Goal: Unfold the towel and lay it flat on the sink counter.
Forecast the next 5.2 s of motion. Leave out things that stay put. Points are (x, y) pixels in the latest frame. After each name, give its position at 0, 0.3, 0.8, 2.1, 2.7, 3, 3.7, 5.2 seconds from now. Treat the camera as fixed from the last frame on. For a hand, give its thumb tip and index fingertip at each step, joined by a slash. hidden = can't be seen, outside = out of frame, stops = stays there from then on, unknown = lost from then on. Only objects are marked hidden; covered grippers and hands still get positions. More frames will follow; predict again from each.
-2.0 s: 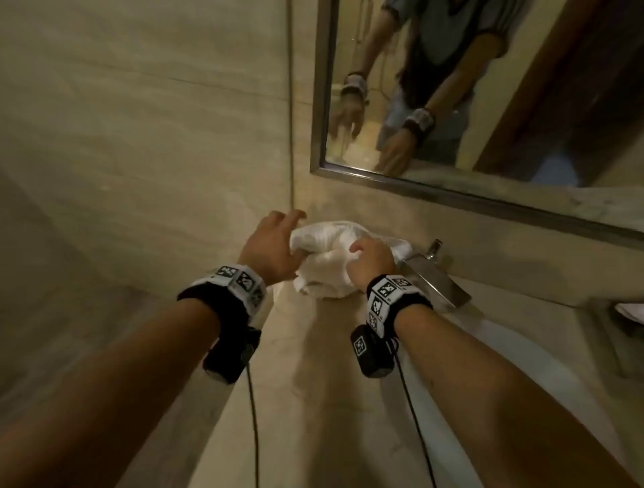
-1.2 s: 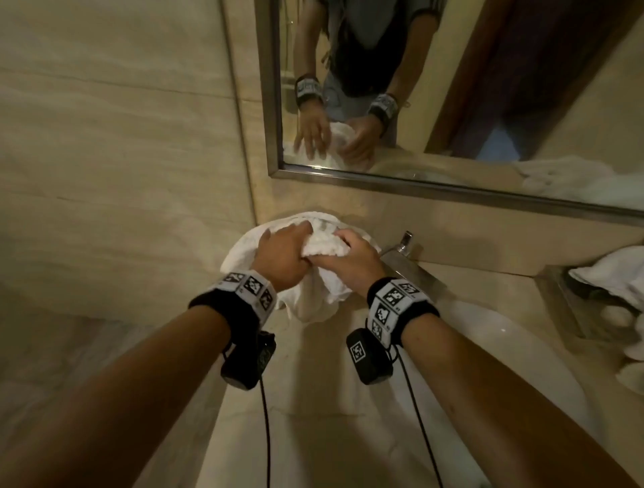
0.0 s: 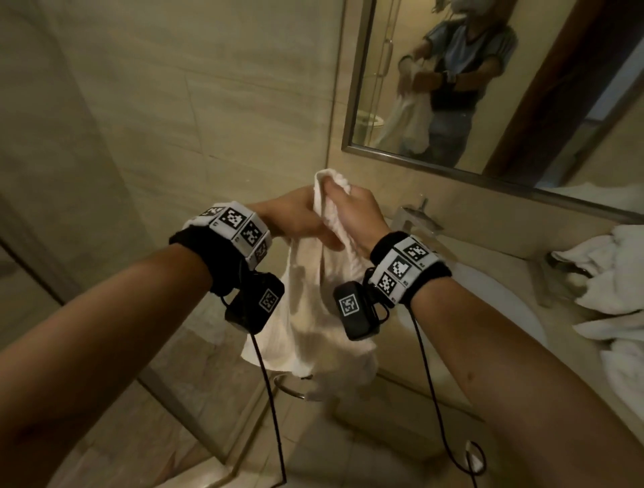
white textured towel: (314, 294) (304, 296) (279, 294) (289, 288) (277, 320) (285, 308) (304, 304) (329, 301)
left hand: (337, 247)/(341, 224) (322, 224)/(321, 222) (314, 190)/(300, 205) (270, 288)/(273, 296) (258, 273)/(260, 264) (252, 237)/(247, 231) (295, 187)/(297, 185) (326, 231)/(318, 235)
right hand: (323, 174)/(317, 194) (307, 189)/(315, 202) (289, 218)/(293, 201) (326, 186)/(330, 192) (327, 216)/(357, 222) (348, 251)/(352, 249) (350, 246)/(347, 248) (396, 253)/(414, 262)

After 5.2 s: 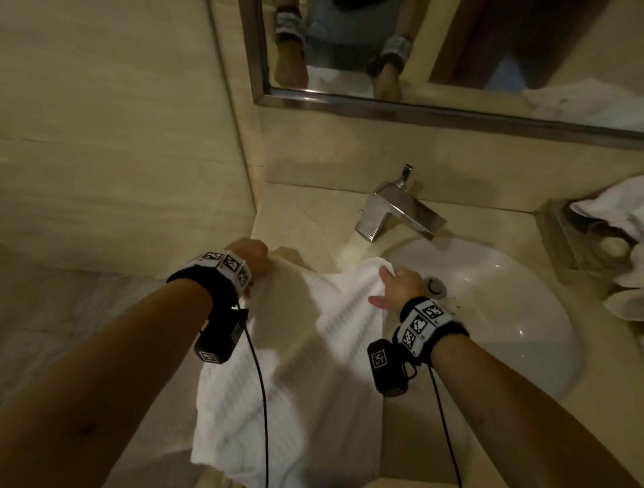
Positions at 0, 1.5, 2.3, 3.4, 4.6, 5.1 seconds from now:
white textured towel: (302, 372) (303, 281) (295, 276) (285, 270) (274, 280) (280, 268)
left hand: (268, 259)/(258, 265) (290, 188)/(283, 184) (259, 194)/(256, 191) (279, 190)/(261, 187) unknown
right hand: (380, 264)/(404, 262) (331, 216)/(355, 192) (313, 211)/(333, 192) (276, 209)/(271, 190) (279, 207)/(283, 189) (276, 216)/(270, 194)

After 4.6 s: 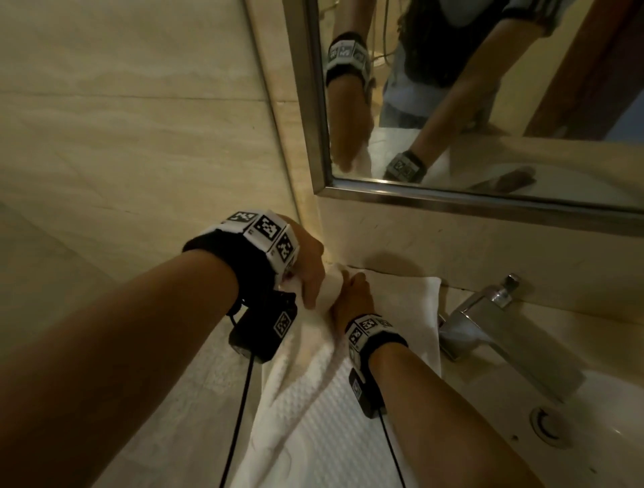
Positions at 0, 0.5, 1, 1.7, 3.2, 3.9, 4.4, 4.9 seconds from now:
white textured towel: (322, 392) (328, 388) (357, 391) (363, 389) (343, 412) (327, 460) (330, 467) (340, 431)
right hand: (337, 299)/(344, 275) (332, 309)/(328, 280) (382, 277)/(367, 275) (405, 311)/(436, 293) (326, 361)/(326, 333) (344, 366)/(354, 358) (347, 373)/(357, 362) (317, 300)/(331, 270)

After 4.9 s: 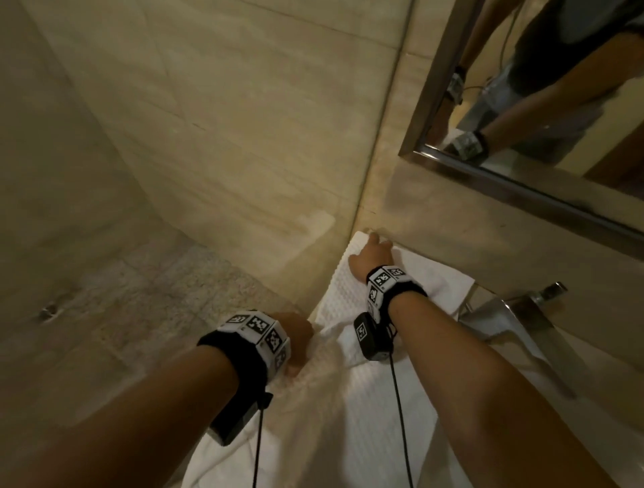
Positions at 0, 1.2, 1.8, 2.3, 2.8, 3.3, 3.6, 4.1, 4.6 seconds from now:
white textured towel: (347, 372) (342, 390) (317, 434) (305, 456) outside outside outside outside outside
left hand: (305, 358)/(298, 347) (303, 361)/(295, 367) (256, 452)/(265, 403) outside/(213, 454) outside outside outside outside outside
right hand: (356, 257)/(375, 236) (348, 254)/(352, 241) (326, 384)/(334, 371) (333, 392)/(368, 376) outside outside outside outside outside

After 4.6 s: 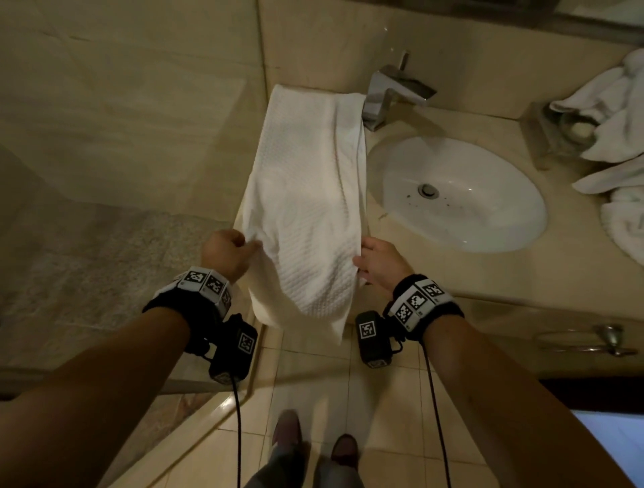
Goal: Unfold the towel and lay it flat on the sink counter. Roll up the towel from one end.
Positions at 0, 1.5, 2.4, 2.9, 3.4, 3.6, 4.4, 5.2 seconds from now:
white textured towel: (307, 211) (307, 205) (312, 178) (311, 165) (309, 158) (308, 160) (307, 182) (306, 204)
left hand: (260, 239)/(248, 250) (263, 200)/(240, 199) (276, 125)/(260, 134) (279, 101)/(267, 112) (276, 89)/(269, 93) (276, 92)/(270, 93) (290, 130)/(280, 117) (256, 243)/(226, 257)
right hand: (354, 259)/(344, 247) (353, 218)/(357, 226) (358, 140)/(358, 141) (347, 116)/(352, 99) (347, 98)/(358, 98) (341, 98)/(354, 98) (342, 139)/(346, 132) (367, 259)/(369, 266)

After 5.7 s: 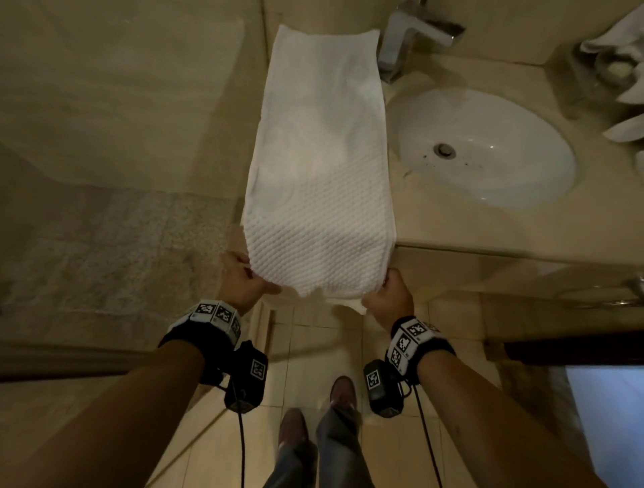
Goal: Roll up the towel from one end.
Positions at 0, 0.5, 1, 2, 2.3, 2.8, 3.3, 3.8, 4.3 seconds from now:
white textured towel: (320, 176) (321, 187) (319, 198) (318, 199) (319, 197) (319, 198) (317, 207) (318, 207) (317, 201)
left hand: (277, 291)/(251, 264) (276, 329)/(255, 292) (286, 334)/(285, 312) (270, 339)/(267, 329) (266, 322)/(247, 303) (256, 339)/(263, 324) (256, 343)/(255, 344) (253, 359)/(256, 347) (250, 329)/(251, 333)
right hand: (365, 295)/(373, 280) (369, 318)/(383, 307) (353, 297)/(371, 280) (355, 331)/(356, 331) (369, 326)/(385, 318) (380, 356)/(371, 325) (375, 354)/(366, 341) (391, 364)/(384, 357) (375, 357)/(376, 344)

